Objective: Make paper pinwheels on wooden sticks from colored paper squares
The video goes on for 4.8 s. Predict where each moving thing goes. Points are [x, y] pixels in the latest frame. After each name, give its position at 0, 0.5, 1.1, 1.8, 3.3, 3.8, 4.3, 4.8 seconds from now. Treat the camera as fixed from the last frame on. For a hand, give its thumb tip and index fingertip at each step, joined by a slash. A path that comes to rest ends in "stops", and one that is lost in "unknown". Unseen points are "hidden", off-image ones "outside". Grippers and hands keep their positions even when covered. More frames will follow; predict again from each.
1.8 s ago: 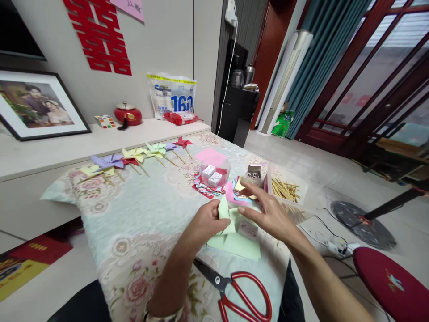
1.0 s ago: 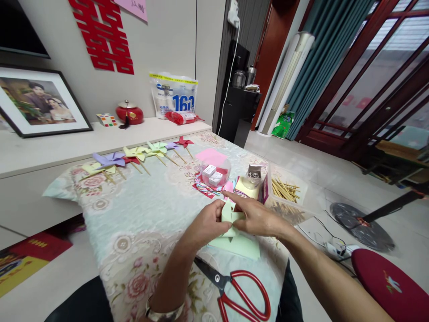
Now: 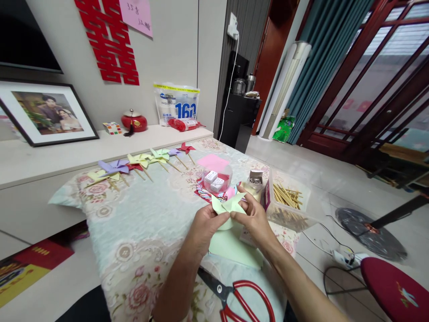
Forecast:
light green paper pinwheel: [228, 209] [228, 211] [226, 214] [228, 216] stops
left hand: [237, 213]/[236, 205] [235, 215]/[235, 211] [230, 212]/[230, 206] [233, 217]/[233, 211] [234, 220]/[234, 214] [234, 220]/[236, 215] [235, 220]/[235, 217] [238, 222]/[239, 216]
right hand: [230, 213]/[236, 187] [230, 216]/[233, 192] [238, 217]/[239, 196] [239, 230]/[232, 229] [238, 223]/[238, 228] [236, 222]/[237, 227] [236, 222]/[237, 228] [236, 219]/[240, 198]

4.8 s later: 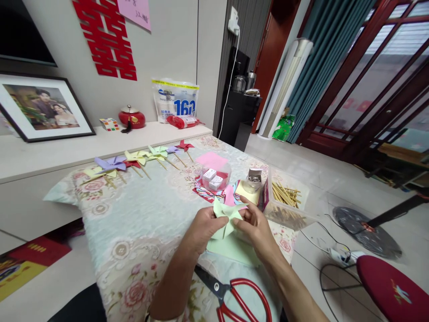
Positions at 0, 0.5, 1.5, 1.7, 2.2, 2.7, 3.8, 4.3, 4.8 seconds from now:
light green paper pinwheel: [228, 216] [229, 216] [208, 200] [206, 201] [208, 200] [209, 201] [218, 204] [222, 205] [224, 205]
left hand: [236, 220]/[238, 215] [236, 219]/[236, 213] [214, 202]/[212, 201] [211, 201]/[209, 201] [212, 201]/[210, 201] [215, 202]/[214, 200] [223, 202]/[223, 198] [230, 203]/[229, 195] [230, 204]/[229, 197]
right hand: [235, 218]/[239, 196] [233, 219]/[235, 193] [250, 181]/[251, 176] stops

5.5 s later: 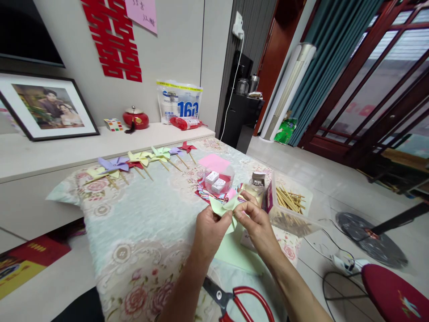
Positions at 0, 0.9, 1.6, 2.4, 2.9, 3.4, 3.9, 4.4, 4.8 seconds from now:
left hand: [234, 210]/[233, 205] [236, 211]/[235, 205] [236, 213]/[235, 207] [240, 216]/[239, 209] [238, 215]/[235, 210] [237, 216]/[235, 212] [237, 216]/[235, 213] [237, 217]/[235, 214] [239, 217]/[239, 210]
right hand: [235, 211]/[235, 216] [236, 212]/[236, 216] [233, 212]/[238, 214] [235, 216]/[243, 213] [233, 217]/[242, 214] [233, 218]/[242, 214] [232, 218]/[240, 216] [232, 217]/[240, 214] [233, 214]/[238, 198]

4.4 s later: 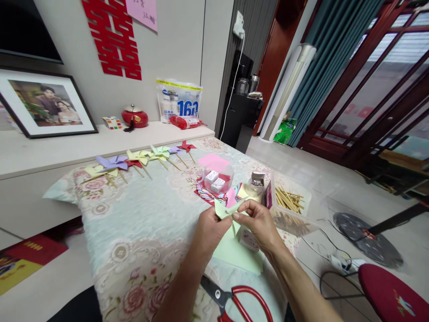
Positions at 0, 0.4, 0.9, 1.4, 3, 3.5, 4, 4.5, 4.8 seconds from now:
wooden stick: hidden hidden hidden hidden hidden hidden hidden [281, 172] [256, 250]
left hand: [237, 217]/[234, 214] [238, 217]/[239, 210] [239, 215]/[240, 204] [238, 215]/[238, 204] [238, 216]/[234, 207] [238, 215]/[232, 206] [238, 215]/[234, 209] [236, 215]/[234, 204] [236, 215]/[235, 204]
right hand: [232, 216]/[239, 213] [232, 213]/[238, 198] [236, 210]/[235, 196] [239, 208]/[234, 198] [281, 193]/[276, 192] [283, 195]/[285, 191] [284, 194]/[286, 191] [283, 178]/[281, 179] [238, 224]/[241, 223]

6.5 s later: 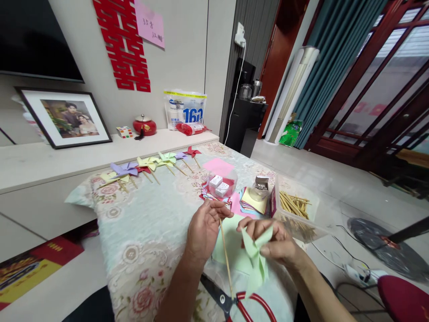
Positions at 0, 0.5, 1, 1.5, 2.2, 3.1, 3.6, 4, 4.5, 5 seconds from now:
light green paper pinwheel: [255, 253] [224, 304] [227, 303] [260, 263] [261, 247] [262, 244] stops
wooden stick: [226, 257] [230, 240] [234, 224] [234, 229] [248, 226] [256, 228] stops
left hand: [211, 199]/[223, 205] [215, 203]/[224, 219] [238, 214]/[238, 211] [245, 217]/[243, 213] [252, 229]/[255, 225] [255, 231]/[259, 229] stops
right hand: [262, 256]/[260, 249] [236, 303]/[235, 309] [239, 307]/[233, 305] [266, 269]/[263, 272] [269, 245]/[261, 243] [274, 236]/[262, 238] stops

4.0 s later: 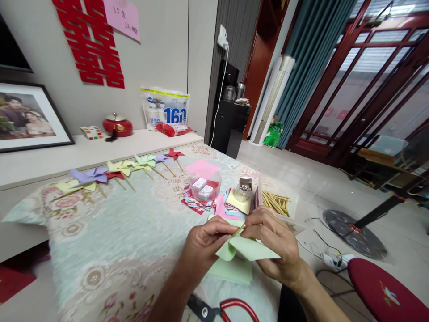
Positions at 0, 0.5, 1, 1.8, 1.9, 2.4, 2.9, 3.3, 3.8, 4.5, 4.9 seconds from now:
light green paper pinwheel: [242, 247] [241, 246] [241, 246] [242, 243] [242, 242] [244, 247] [246, 250] [239, 243] [228, 228] [215, 219] [207, 213]
wooden stick: [237, 231] [237, 231] [237, 231] [238, 229] [238, 229] [239, 234] [240, 237] hidden hidden hidden [197, 273]
left hand: [235, 236]/[239, 233] [235, 235]/[239, 233] [236, 236]/[239, 232] [234, 239]/[240, 230] [234, 239]/[241, 230] [233, 239]/[243, 236] [234, 240]/[243, 241] [234, 244]/[243, 242] [229, 241]/[227, 236] [225, 222]/[217, 224] [214, 213]/[211, 217]
right hand: [254, 238]/[242, 241] [253, 239]/[242, 242] [251, 239]/[242, 240] [251, 234]/[243, 237] [251, 233]/[243, 236] [255, 238]/[244, 230] [257, 240]/[246, 238] [254, 238]/[247, 243] [236, 226]/[238, 228] [221, 222]/[218, 221] [227, 208]/[221, 196]

